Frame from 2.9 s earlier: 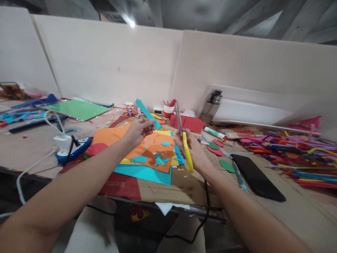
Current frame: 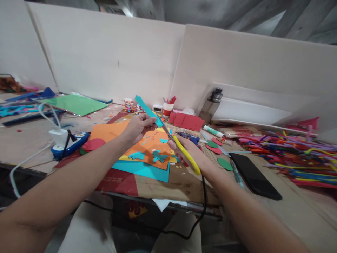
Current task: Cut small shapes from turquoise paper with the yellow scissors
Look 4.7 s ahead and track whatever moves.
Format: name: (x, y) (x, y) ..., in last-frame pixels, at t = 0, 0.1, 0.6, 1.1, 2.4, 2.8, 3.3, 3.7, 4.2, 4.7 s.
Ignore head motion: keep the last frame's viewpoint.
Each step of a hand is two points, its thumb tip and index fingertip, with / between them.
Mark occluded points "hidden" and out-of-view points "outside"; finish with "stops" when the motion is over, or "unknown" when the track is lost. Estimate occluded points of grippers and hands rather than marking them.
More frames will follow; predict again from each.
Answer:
turquoise paper strip: (149, 112) (149, 111) (149, 112) (149, 111) (149, 111) (152, 113) (154, 116) (154, 117) (153, 118) (156, 122)

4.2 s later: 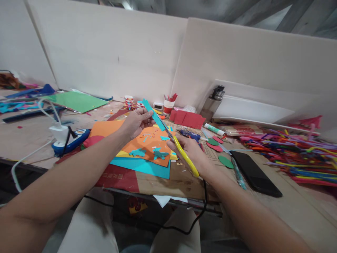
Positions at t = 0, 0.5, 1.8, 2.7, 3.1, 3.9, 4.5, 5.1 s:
yellow-handled scissors: (176, 141) (176, 141) (175, 142) (175, 143) (174, 143) (178, 139) (200, 127) (195, 121)
turquoise paper strip: (154, 115) (158, 119) (160, 125) (163, 129) (162, 129) (164, 131) (177, 131) (177, 129)
left hand: (154, 111)/(150, 115) (160, 116)/(155, 119) (161, 116)/(153, 120) (160, 115)/(154, 117) (160, 117)/(155, 118) (163, 117)/(155, 120) (169, 134)/(173, 135) (178, 140)/(170, 142)
right hand: (167, 143)/(171, 148) (166, 143)/(172, 147) (171, 146)/(171, 149) (172, 148)/(168, 144) (173, 148)/(166, 142) (171, 141)/(171, 143) (189, 124)/(191, 125) (182, 127)/(188, 121)

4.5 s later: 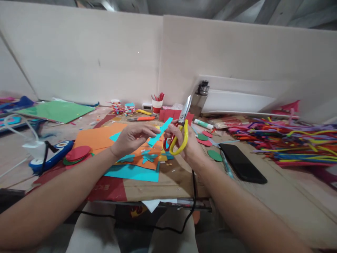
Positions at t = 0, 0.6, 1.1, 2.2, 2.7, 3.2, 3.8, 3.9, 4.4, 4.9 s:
yellow-handled scissors: (182, 126) (176, 121) (168, 132) (167, 131) (167, 131) (166, 131) (181, 120) (183, 120) (178, 125) (176, 127)
turquoise paper strip: (161, 132) (160, 130) (134, 113) (132, 109) (135, 113) (135, 114) (150, 117) (153, 116) (153, 120) (153, 123)
left hand: (152, 137)/(156, 137) (163, 141)/(156, 143) (143, 117)/(140, 120) (148, 106)/(147, 107) (152, 108)/(149, 111) (153, 109)/(149, 112) (164, 125)/(160, 128) (160, 120)/(157, 124) (151, 111)/(151, 114) (144, 105)/(149, 111)
right hand: (170, 124)/(174, 124) (164, 128)/(170, 121) (159, 136)/(165, 141) (159, 131)/(162, 139) unknown

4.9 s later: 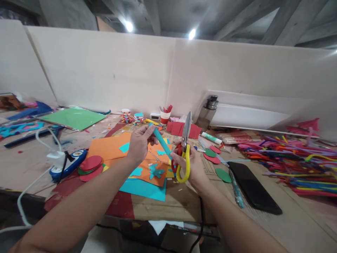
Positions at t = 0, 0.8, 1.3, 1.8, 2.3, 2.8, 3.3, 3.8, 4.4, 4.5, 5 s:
yellow-handled scissors: (185, 147) (181, 151) (183, 150) (184, 149) (183, 149) (183, 150) (178, 149) (174, 153) stops
turquoise paper strip: (162, 142) (164, 141) (167, 142) (167, 142) (167, 140) (169, 139) (156, 129) (152, 126) stops
left hand: (155, 125)/(158, 130) (166, 136)/(164, 138) (168, 138)/(164, 143) (168, 140)/(169, 142) (168, 141)/(172, 139) (170, 145)/(174, 142) (161, 132)/(155, 136) (158, 130)/(151, 134) (155, 130)/(152, 133) stops
right hand: (171, 153)/(177, 144) (171, 152)/(174, 146) (170, 153)/(175, 146) (171, 153)/(176, 146) (171, 154)/(175, 146) (173, 153)/(173, 148) (170, 155)/(171, 154) (166, 159)/(172, 162) stops

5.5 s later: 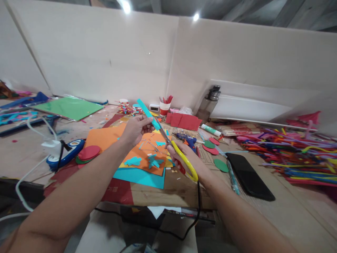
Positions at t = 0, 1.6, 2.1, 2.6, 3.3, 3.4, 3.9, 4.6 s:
turquoise paper strip: (149, 115) (153, 117) (153, 118) (155, 121) (156, 122) (156, 122) (158, 126) (158, 127)

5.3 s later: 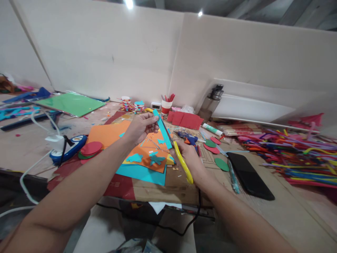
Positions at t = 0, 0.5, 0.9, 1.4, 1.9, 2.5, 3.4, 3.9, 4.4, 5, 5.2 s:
yellow-handled scissors: (175, 145) (174, 145) (174, 145) (174, 145) (175, 144) (181, 137) (182, 137) (180, 137) (184, 136) (182, 135) (181, 135)
left hand: (160, 117)/(155, 120) (161, 117)/(156, 120) (161, 117)/(155, 121) (161, 119)/(157, 122) (159, 118)/(155, 120) (156, 117)/(152, 119) (169, 127)/(164, 128) (171, 132)/(168, 133) (167, 128)/(164, 128) (171, 130)/(167, 130) (171, 131)/(167, 131)
right hand: (171, 151)/(173, 155) (171, 153)/(172, 153) (171, 153)/(171, 154) (170, 154)/(169, 153) (168, 150)/(170, 149) (174, 135)/(174, 135) (169, 145)/(176, 135) (169, 144)/(171, 134) (174, 139)/(176, 133) (170, 143)/(177, 132) (170, 142)/(178, 132)

